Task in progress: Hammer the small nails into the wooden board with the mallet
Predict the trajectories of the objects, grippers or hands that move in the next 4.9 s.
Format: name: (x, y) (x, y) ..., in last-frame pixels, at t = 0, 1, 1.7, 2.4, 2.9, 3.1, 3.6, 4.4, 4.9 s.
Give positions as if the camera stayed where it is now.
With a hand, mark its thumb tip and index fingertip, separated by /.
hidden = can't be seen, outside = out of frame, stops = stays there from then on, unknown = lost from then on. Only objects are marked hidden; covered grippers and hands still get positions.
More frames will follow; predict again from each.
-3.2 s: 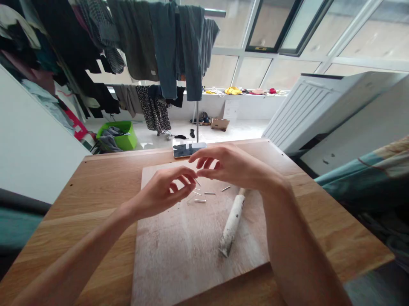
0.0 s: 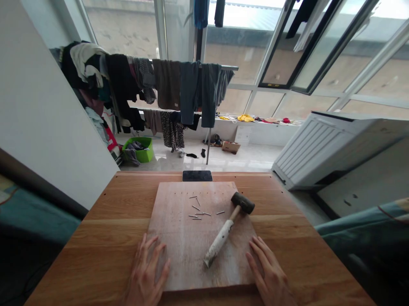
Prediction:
black mallet with white handle: (228, 226) (232, 229) (245, 221) (243, 213) (239, 213) (240, 214) (243, 213) stops
small metal nail: hidden hidden hidden (228, 209) (223, 188) stops
left hand: (162, 260)/(165, 246) (220, 216)/(218, 202) (222, 216)/(224, 212) (226, 213)/(227, 213) (223, 186)/(225, 183) (223, 189)/(226, 186) (224, 191)/(226, 190) stops
right hand: (250, 256)/(248, 240) (231, 219)/(230, 222) (237, 213)/(234, 201) (234, 200)/(231, 197) (233, 199)/(230, 198) (234, 198)/(231, 199) (236, 198)/(236, 201) (237, 197)/(236, 202) (240, 197)/(237, 204)

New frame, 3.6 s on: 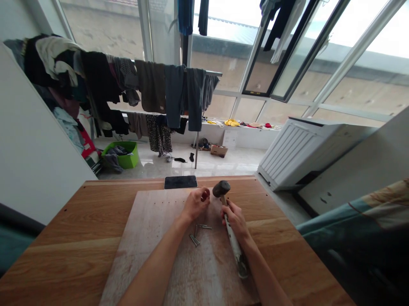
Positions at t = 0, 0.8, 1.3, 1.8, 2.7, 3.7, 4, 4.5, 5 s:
black mallet with white handle: (229, 222) (229, 223) (229, 224) (227, 227) (226, 229) (227, 228) (225, 229) (224, 230) (228, 225)
left hand: (209, 199)/(211, 198) (208, 200)/(210, 198) (209, 200)/(211, 196) (209, 200)/(212, 194) (209, 200)/(212, 193) (209, 200)/(212, 192) (208, 201)/(212, 193) (207, 201)/(213, 194) (206, 218)/(206, 213)
right hand: (221, 206)/(221, 208) (222, 204)/(221, 210) (224, 205)/(222, 213) (222, 206)/(220, 217) (219, 208)/(216, 213) (220, 208)/(217, 215) (218, 210)/(215, 215) (217, 210)/(215, 213) (223, 206)/(221, 211)

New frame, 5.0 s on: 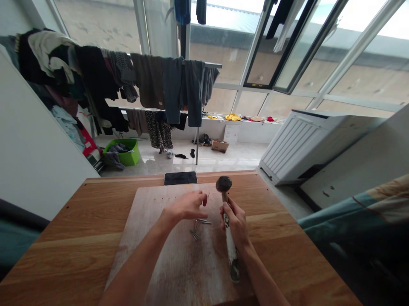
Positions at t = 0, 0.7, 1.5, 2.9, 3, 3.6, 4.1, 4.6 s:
black mallet with white handle: (228, 221) (227, 223) (219, 224) (212, 228) (211, 228) (219, 227) (231, 244) (232, 244)
small metal nail: hidden (199, 186) (201, 193) stops
left hand: (205, 214)/(205, 209) (201, 188)/(202, 185) (199, 195)/(203, 194) (197, 199)/(202, 194) (198, 199)/(203, 192) (209, 223)/(213, 222) (192, 196)/(194, 192) (191, 194)/(194, 194)
right hand: (223, 202)/(221, 207) (222, 202)/(220, 207) (216, 206)/(211, 212) (207, 209)/(203, 215) (207, 209)/(204, 214) (214, 204)/(212, 202) (218, 224)/(222, 230) (219, 225)/(221, 227)

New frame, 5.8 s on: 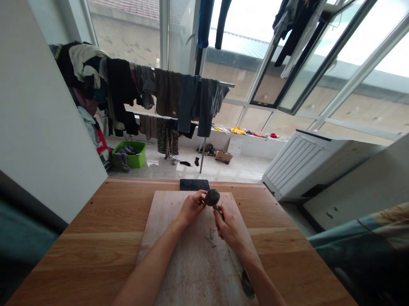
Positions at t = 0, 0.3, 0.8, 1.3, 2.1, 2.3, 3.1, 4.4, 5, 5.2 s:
black mallet with white handle: (225, 235) (238, 248) (240, 250) (237, 250) (230, 242) (222, 235) (218, 233) (233, 245) stops
small metal nail: hidden hidden hidden (211, 234) (211, 234) (211, 234) (211, 234) (190, 201) stops
left hand: (204, 205)/(210, 196) (207, 204)/(207, 203) (215, 233)/(219, 233) (197, 201)/(201, 200) (198, 203)/(203, 195) (198, 203)/(203, 194) (197, 204)/(203, 195) (188, 203)/(191, 206) (190, 203)/(192, 206) (190, 203)/(195, 203)
right hand: (214, 210)/(212, 212) (226, 226)/(225, 232) (229, 230)/(228, 239) (229, 230)/(228, 238) (221, 221)/(221, 228) (212, 211)/(210, 213) (207, 210)/(204, 210) (224, 226)/(224, 232) stops

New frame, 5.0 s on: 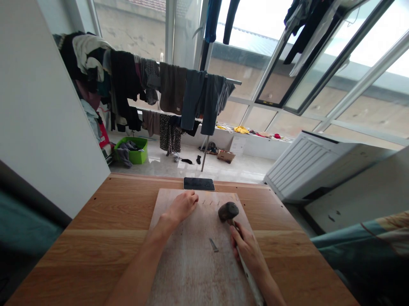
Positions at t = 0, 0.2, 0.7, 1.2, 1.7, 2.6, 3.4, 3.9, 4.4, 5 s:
black mallet with white handle: (238, 247) (238, 246) (239, 247) (233, 244) (215, 232) (236, 251) (235, 250) (235, 249) (224, 245) (208, 234)
small metal nail: hidden hidden hidden hidden hidden hidden (198, 202) (190, 200) stops
left hand: (195, 202)/(196, 205) (194, 202)/(199, 202) (195, 202)/(199, 203) (195, 202)/(199, 198) (194, 204)/(200, 200) (212, 246)/(215, 240) (197, 206)/(199, 205) (192, 201)/(192, 200) (190, 203)/(192, 200) (190, 204)/(193, 195)
right hand: (229, 226)/(229, 233) (229, 226)/(229, 233) (228, 226)/(229, 233) (223, 223)/(220, 225) (203, 208)/(200, 208) (226, 228)/(225, 235) (226, 229)/(224, 231) (225, 229)/(223, 229) (214, 221)/(212, 224) (198, 211)/(197, 213)

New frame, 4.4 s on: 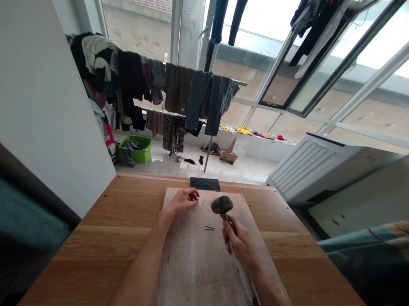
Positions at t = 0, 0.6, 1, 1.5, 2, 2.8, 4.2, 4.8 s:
black mallet with white handle: (233, 245) (217, 233) (234, 252) (234, 252) (234, 250) (211, 229) (233, 256) (231, 256)
small metal nail: (209, 226) (209, 226) (209, 226) (204, 212) (194, 197) (194, 198) stops
small metal nail: (210, 229) (210, 229) (210, 229) (210, 229) (210, 229) hidden hidden (186, 197)
left hand: (197, 202)/(199, 199) (197, 203)/(200, 194) (208, 222)/(208, 218) (201, 215)/(202, 215) (195, 199)/(193, 198) (192, 201)/(195, 200) (208, 230)/(209, 232) (186, 198)/(188, 198)
right hand: (223, 220)/(221, 224) (207, 210)/(205, 212) (225, 228)/(224, 234) (226, 229)/(223, 234) (226, 228)/(223, 233) (206, 207)/(202, 208) (225, 234)/(219, 228) (225, 235)/(220, 229)

